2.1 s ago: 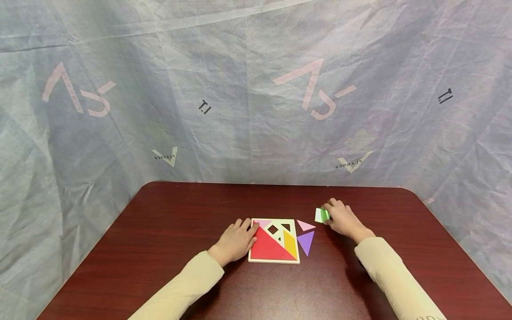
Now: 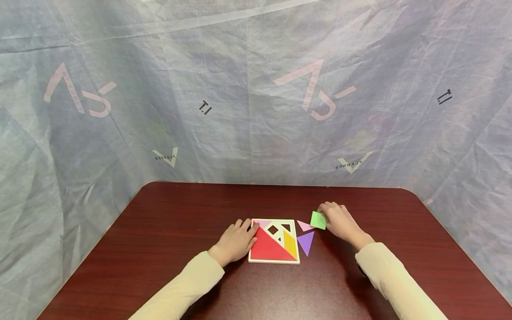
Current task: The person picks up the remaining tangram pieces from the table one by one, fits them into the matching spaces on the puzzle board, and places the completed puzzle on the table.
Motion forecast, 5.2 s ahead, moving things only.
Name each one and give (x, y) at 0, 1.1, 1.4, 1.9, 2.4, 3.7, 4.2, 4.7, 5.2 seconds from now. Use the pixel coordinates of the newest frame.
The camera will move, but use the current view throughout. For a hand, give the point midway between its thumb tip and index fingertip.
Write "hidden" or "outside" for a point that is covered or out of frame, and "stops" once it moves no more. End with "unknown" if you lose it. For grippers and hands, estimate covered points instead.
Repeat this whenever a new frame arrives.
green square tangram piece: (318, 220) (302, 222) (298, 223) (290, 224) (283, 225) (275, 227) stops
right hand: (322, 215) (305, 216) (300, 216) (292, 217) (285, 218) (276, 219) (277, 223) stops

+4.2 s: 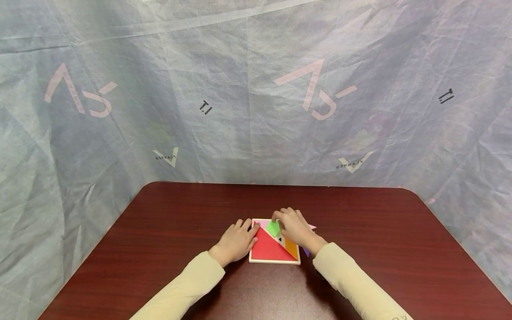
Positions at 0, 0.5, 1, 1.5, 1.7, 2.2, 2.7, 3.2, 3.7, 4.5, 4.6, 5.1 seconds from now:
right hand: (278, 223) (278, 224) (277, 224) (276, 228) (276, 229) (277, 230) (277, 231) (279, 229) (288, 226) (302, 225) (303, 225) (306, 227)

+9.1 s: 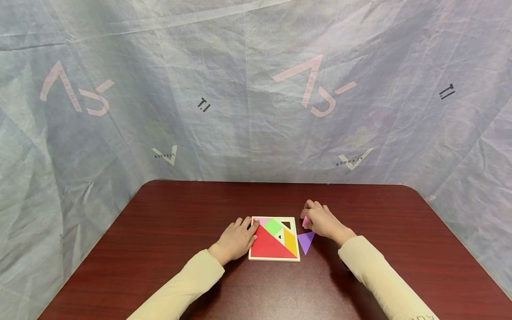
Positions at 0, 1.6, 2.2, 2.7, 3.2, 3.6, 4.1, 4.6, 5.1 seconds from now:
small pink triangle tangram piece: (307, 223) (309, 225) (308, 224) (305, 224) (300, 226) (293, 228) (287, 230) (281, 234) (280, 235)
right hand: (304, 225) (306, 220) (304, 221) (302, 220) (297, 219) (292, 220) (285, 222) (281, 225) (280, 225)

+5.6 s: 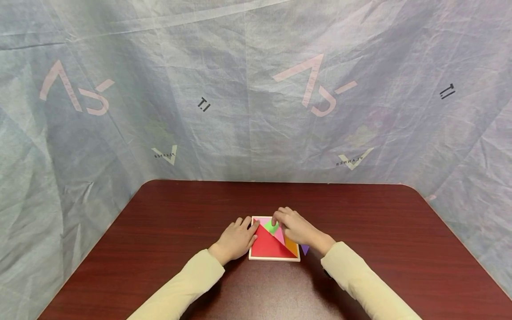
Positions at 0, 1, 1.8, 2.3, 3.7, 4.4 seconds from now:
right hand: (279, 225) (279, 226) (279, 225) (281, 225) (286, 231) (292, 229)

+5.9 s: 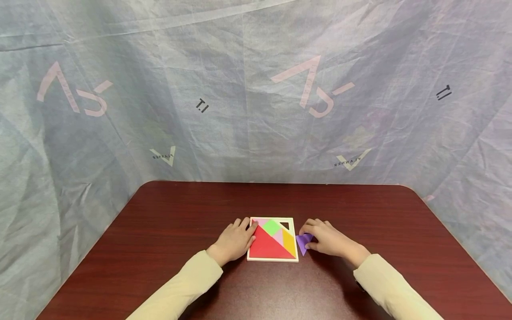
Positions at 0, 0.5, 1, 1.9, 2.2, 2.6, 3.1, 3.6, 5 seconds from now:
right hand: (304, 243) (306, 244) (311, 243) (308, 242) (309, 243) (308, 242) (309, 241) (309, 241) (308, 225)

